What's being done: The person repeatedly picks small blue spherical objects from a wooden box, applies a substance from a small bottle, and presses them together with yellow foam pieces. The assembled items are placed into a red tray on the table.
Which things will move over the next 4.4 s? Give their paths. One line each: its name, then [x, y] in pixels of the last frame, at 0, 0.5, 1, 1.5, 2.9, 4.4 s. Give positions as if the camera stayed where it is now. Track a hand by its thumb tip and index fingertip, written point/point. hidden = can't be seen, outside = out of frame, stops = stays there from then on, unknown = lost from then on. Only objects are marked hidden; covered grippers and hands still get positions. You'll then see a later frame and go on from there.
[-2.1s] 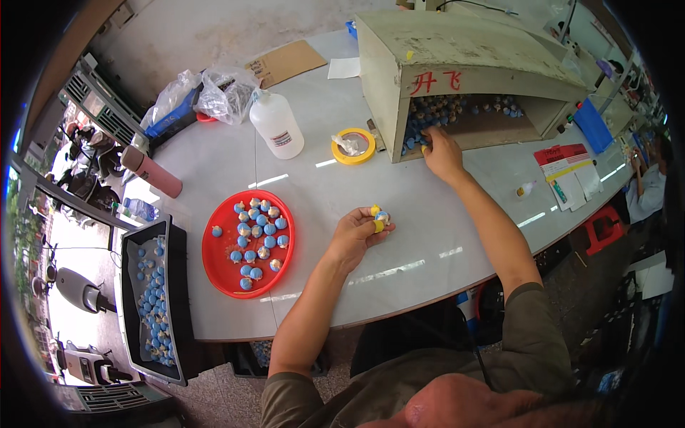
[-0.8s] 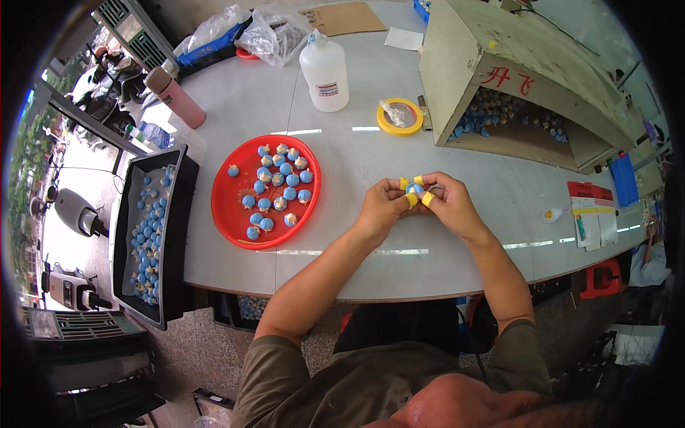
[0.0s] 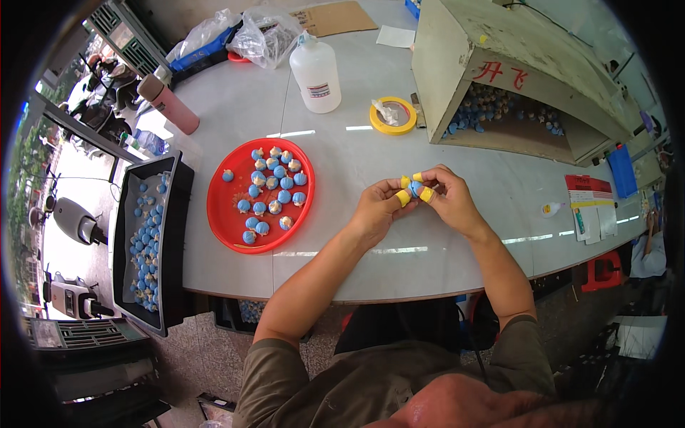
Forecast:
right hand: [419, 191]/[419, 180] [423, 193]/[422, 181] [424, 197]/[424, 186] [423, 195]/[424, 184] [419, 185]/[424, 200] [417, 188]/[420, 199]

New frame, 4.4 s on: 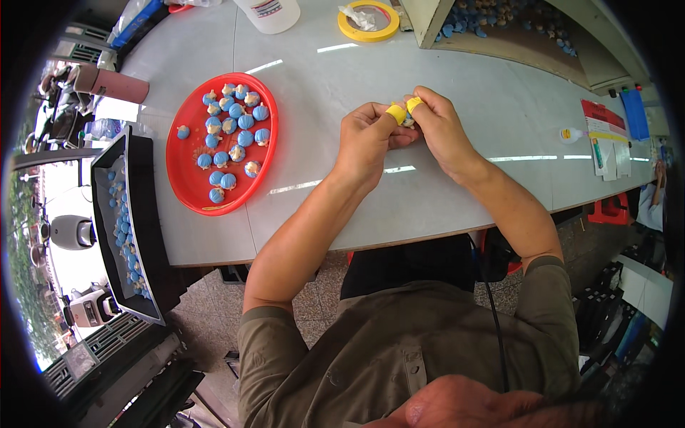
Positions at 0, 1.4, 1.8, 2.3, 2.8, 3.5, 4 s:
blue and beige toy head: [408, 119] [400, 108] [398, 114] [396, 111] [395, 109] [394, 115] [393, 115]
blue toy shell piece: [410, 117] [405, 107] [402, 113] [400, 111] [399, 108] [398, 115] [397, 115]
left hand: [397, 106]/[402, 114] [393, 111]/[394, 103] [393, 117]/[392, 111] [391, 118]/[389, 110] stops
right hand: [410, 102]/[414, 116] [412, 109]/[406, 104] [411, 116]/[407, 110] [410, 115]/[406, 108] [409, 111]/[403, 105] [410, 113]/[403, 110] [411, 112]/[404, 110]

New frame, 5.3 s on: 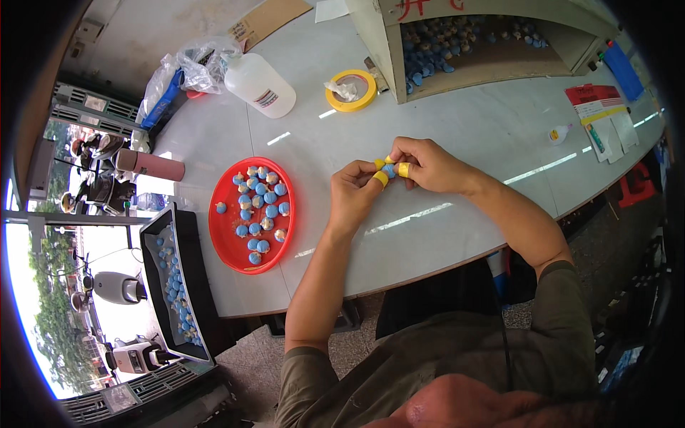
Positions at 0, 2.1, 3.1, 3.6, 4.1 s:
left hand: [382, 173]/[382, 168] [251, 196]/[265, 161] [315, 153]/[329, 144] [401, 172]/[394, 152] [384, 170]/[390, 166]
right hand: [398, 165]/[396, 164] [416, 121]/[410, 114] [461, 60]/[455, 41] [401, 164]/[397, 145] [522, 153]/[536, 137]

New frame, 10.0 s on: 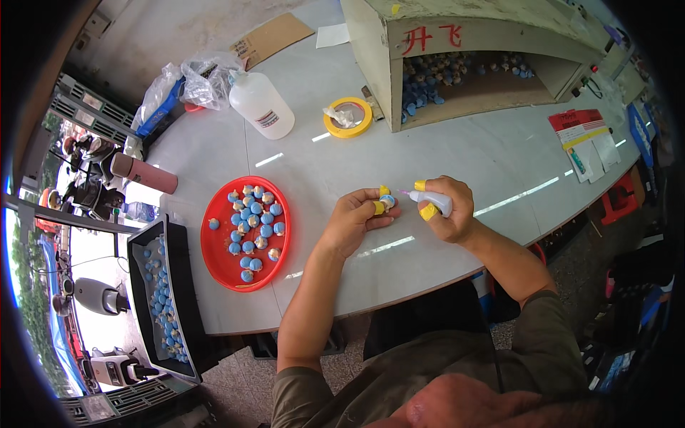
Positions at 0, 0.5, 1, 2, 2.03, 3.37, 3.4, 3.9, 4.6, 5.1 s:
small glue bottle: [433, 201] [427, 208] [426, 208] [432, 202] [434, 200] [540, 157] stops
blue and beige toy head: [387, 201] [390, 204] [392, 204] [392, 204] [391, 204] [381, 193] [380, 194] [376, 189] [374, 183] [375, 184]
left hand: [381, 202]/[387, 194] [386, 205]/[391, 196] [389, 205]/[392, 197] [388, 205]/[391, 197] [387, 205]/[391, 197] [376, 197]/[378, 187] [376, 198]/[378, 187] [373, 191]/[374, 182] [371, 184]/[370, 178] [372, 185]/[371, 179]
right hand: [422, 205]/[425, 188] [416, 212]/[417, 198] [415, 212]/[414, 198] [421, 207]/[422, 191] [422, 204]/[423, 190] [515, 158]/[524, 149] [495, 151]/[502, 141] [422, 112]/[416, 103] [389, 181]/[387, 174] [387, 189]/[385, 175]

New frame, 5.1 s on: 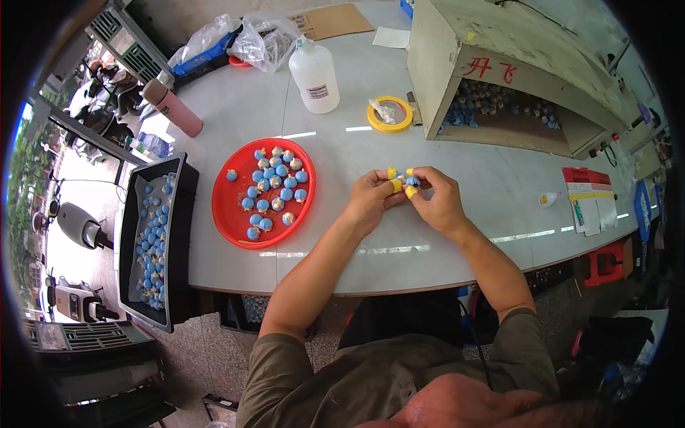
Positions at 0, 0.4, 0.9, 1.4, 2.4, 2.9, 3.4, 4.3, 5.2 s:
left hand: [398, 179]/[397, 175] [397, 177]/[396, 174] [397, 178]/[397, 174] [400, 180]/[401, 176] [404, 176]/[406, 184] [409, 177]/[407, 184] [413, 176]/[411, 184] [410, 181]/[409, 186] [399, 182]/[398, 175]
right hand: [412, 186]/[414, 173] [417, 188]/[413, 166] [412, 187]/[411, 169] [417, 187]/[416, 173] [412, 190]/[411, 183] [418, 175]/[418, 186] [423, 175]/[422, 185] [420, 176]/[419, 188] [413, 184]/[407, 177]

